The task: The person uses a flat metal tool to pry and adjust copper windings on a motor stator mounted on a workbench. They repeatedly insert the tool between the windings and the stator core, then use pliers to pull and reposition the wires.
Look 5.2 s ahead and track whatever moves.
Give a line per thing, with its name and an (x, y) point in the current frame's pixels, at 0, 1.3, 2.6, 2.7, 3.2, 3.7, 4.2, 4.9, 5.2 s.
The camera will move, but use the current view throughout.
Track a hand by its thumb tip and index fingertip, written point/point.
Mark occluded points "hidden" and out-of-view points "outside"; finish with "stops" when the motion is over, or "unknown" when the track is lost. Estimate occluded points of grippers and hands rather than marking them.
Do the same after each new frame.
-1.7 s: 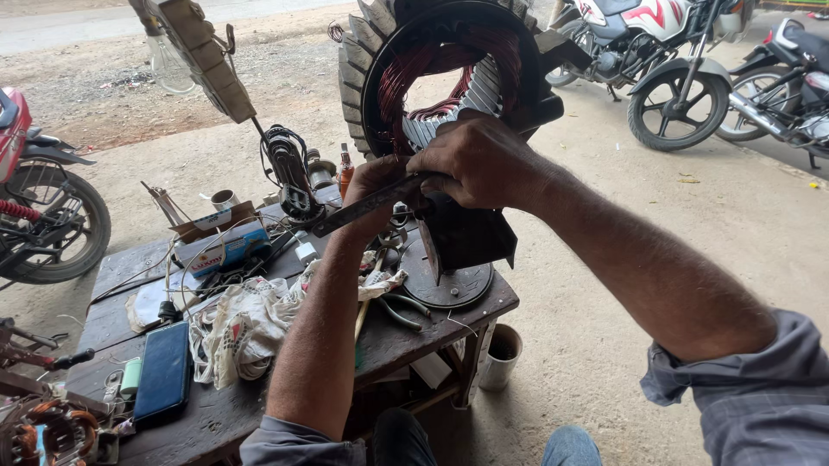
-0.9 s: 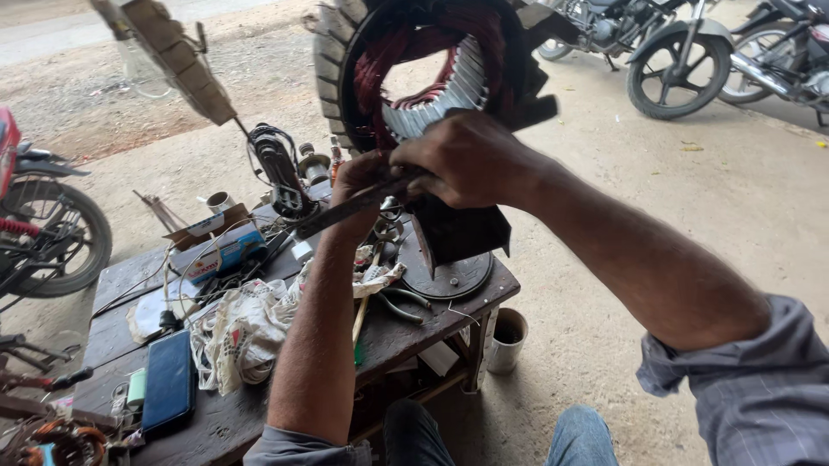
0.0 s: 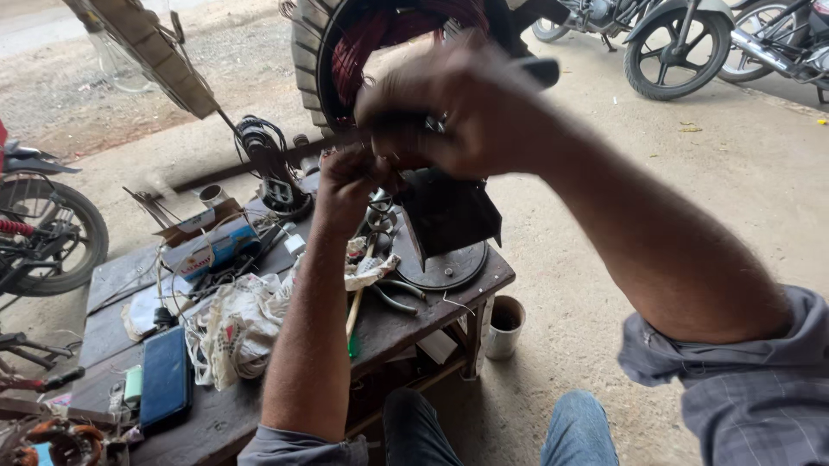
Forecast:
flat metal blade with black handle: (363, 133) (423, 169) (503, 143) (502, 137) (518, 76) (552, 84) (476, 96) (489, 163) (521, 139)
left hand: (389, 154)/(396, 152) (385, 160)/(391, 152) (406, 167)/(409, 165) (410, 165)/(415, 163) (406, 161)/(410, 163) (407, 163)/(417, 158) (409, 156)/(417, 149) (410, 166)/(413, 146) (415, 157)/(418, 147)
right hand: (381, 144)/(375, 132) (394, 194)/(407, 147) (448, 172)/(429, 156) (445, 167)/(428, 156) (422, 145)/(437, 146) (460, 203)/(472, 174) (400, 190)/(402, 158) (403, 181)/(409, 151) (475, 145)/(478, 133)

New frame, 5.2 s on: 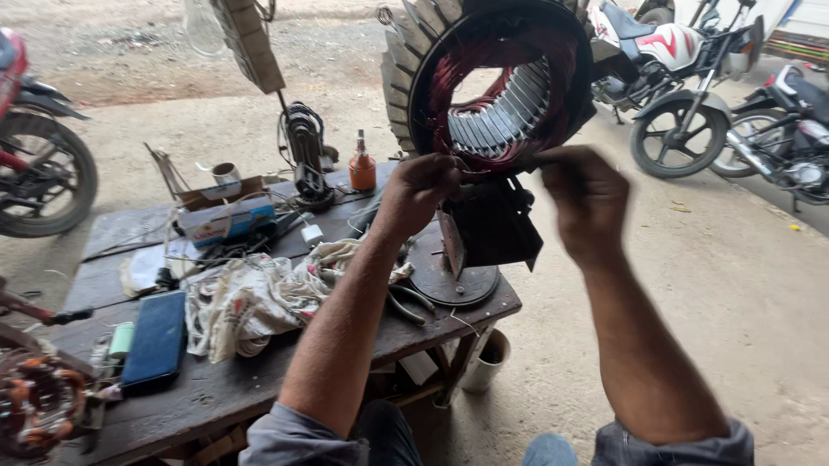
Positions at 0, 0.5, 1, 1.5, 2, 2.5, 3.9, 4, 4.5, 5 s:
flat metal blade with black handle: (576, 175) (521, 267) (537, 257) (515, 268) (481, 277) (491, 278) (542, 191) (535, 195) (545, 220) (577, 244)
left hand: (460, 173)/(464, 165) (463, 168)/(465, 160) (464, 174)/(467, 167) (461, 174)/(466, 165) (456, 176)/(462, 163) (452, 178)/(461, 170) stops
right hand: (532, 172)/(536, 162) (498, 203)/(496, 191) (580, 175)/(576, 162) (532, 177)/(529, 171) (489, 182)/(486, 160) (477, 186)/(493, 159) (447, 186)/(454, 170) (458, 184)/(459, 172) (462, 203)/(463, 180) (524, 219)/(521, 201)

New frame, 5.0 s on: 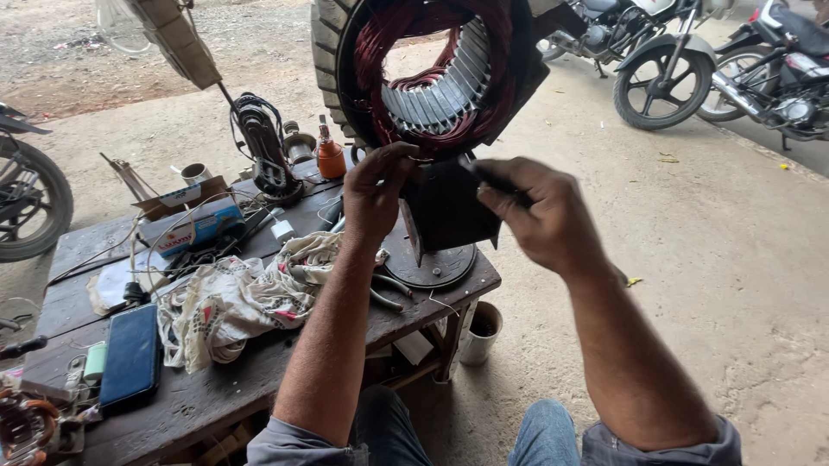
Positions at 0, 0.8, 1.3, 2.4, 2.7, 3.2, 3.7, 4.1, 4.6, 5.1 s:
flat metal blade with black handle: (538, 217) (507, 243) (538, 366) (318, 312) (323, 296) stops
left hand: (408, 162)/(413, 148) (407, 159)/(415, 150) (386, 159)/(399, 148) (386, 185)/(381, 152) (391, 153)/(409, 131) (407, 153)/(413, 139) (426, 179)/(413, 177) (443, 171)/(440, 134) (449, 151)/(454, 142) (461, 150)/(462, 139)
right hand: (483, 196)/(479, 177) (404, 282)/(388, 276) (450, 365)/(436, 361) (368, 345)/(359, 339) (408, 286)/(435, 279) (430, 242)/(451, 220) (464, 183)/(474, 160) (488, 121)/(491, 120) (485, 168)/(486, 169) (485, 158)/(492, 154)

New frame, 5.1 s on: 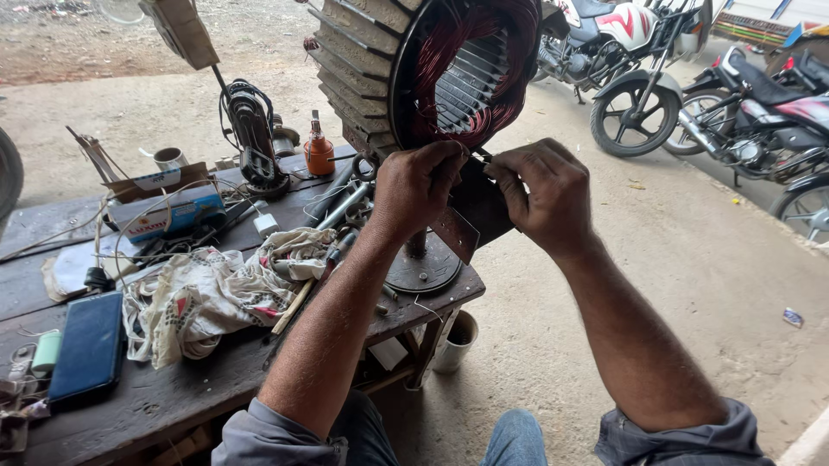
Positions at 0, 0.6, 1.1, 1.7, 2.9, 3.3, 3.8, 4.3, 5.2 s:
dark-handled pliers: (386, 298) (386, 298) (386, 298) (386, 298) (386, 298) (386, 298) (369, 288) (462, 320) (531, 193)
left hand: (461, 157)/(463, 146) (460, 162)/(467, 147) (461, 162)/(466, 151) (458, 163)/(464, 152) (446, 163)/(456, 151) (377, 190)/(373, 179) (368, 290)/(339, 276) (449, 333)/(435, 326) (446, 154)/(466, 158)
right hand: (485, 167)/(493, 164) (492, 166)/(484, 172) (475, 180)/(481, 165) (480, 181)/(491, 170) (471, 185)/(475, 175) (514, 255)/(520, 239) (449, 348)/(449, 349) (473, 348)/(457, 324) (549, 226)/(560, 203)

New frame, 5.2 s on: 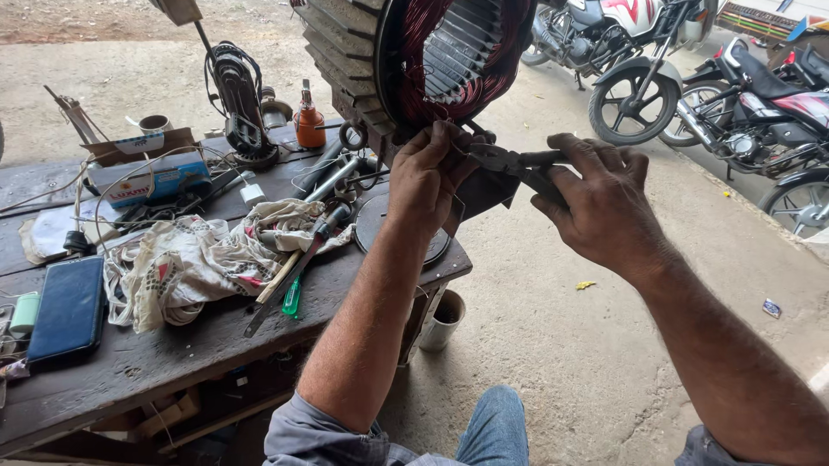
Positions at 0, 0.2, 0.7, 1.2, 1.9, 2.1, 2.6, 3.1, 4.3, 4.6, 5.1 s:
dark-handled pliers: (518, 166) (511, 171) (509, 188) (498, 198) (504, 196) (496, 212) (500, 200) (498, 207) (497, 223) (510, 196) (497, 216)
right hand: (536, 203)/(549, 180) (527, 208)/(544, 183) (514, 226)/(537, 210) (502, 227)/(531, 188) (511, 227)/(532, 207) (494, 236)/(508, 218) (497, 240)/(518, 212) (493, 236)/(524, 204) (499, 260)/(501, 213) (505, 220)/(539, 201) (496, 249)/(502, 224)

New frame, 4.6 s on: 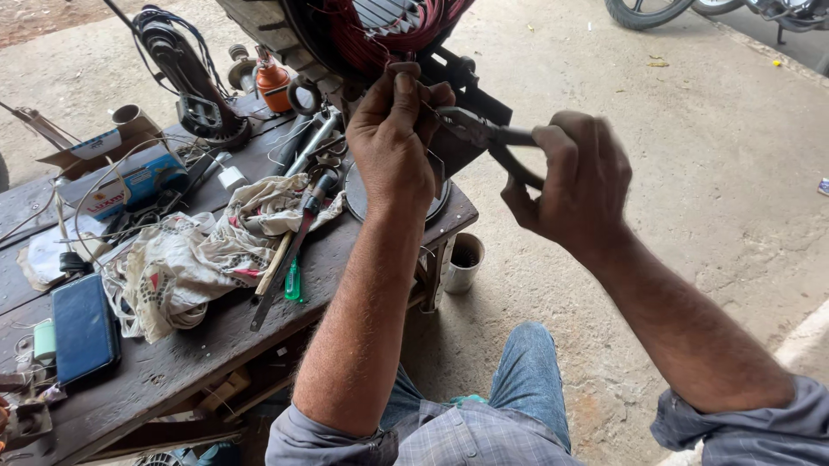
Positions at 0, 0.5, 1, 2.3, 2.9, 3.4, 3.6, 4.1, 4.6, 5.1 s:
dark-handled pliers: (496, 140) (491, 162) (501, 150) (536, 177) (501, 122) (472, 99) (467, 100) (471, 101) (485, 115) (477, 123)
left hand: (404, 78)/(414, 67) (405, 76)/(415, 66) (404, 77)/(416, 67) (397, 93)/(392, 77) (436, 69)/(434, 53) (424, 76)/(431, 59) (425, 78)/(431, 61) (422, 79)/(431, 63) (430, 75)/(442, 57) (428, 78)/(439, 61)
right hand: (501, 163)/(537, 135) (496, 197)/(502, 165) (499, 182)/(523, 136) (545, 201)/(520, 197) (490, 168)/(508, 131) (457, 144)/(478, 108) (456, 139)/(479, 115) (470, 137)/(490, 112) (473, 161)/(488, 129) (468, 161)/(481, 165)

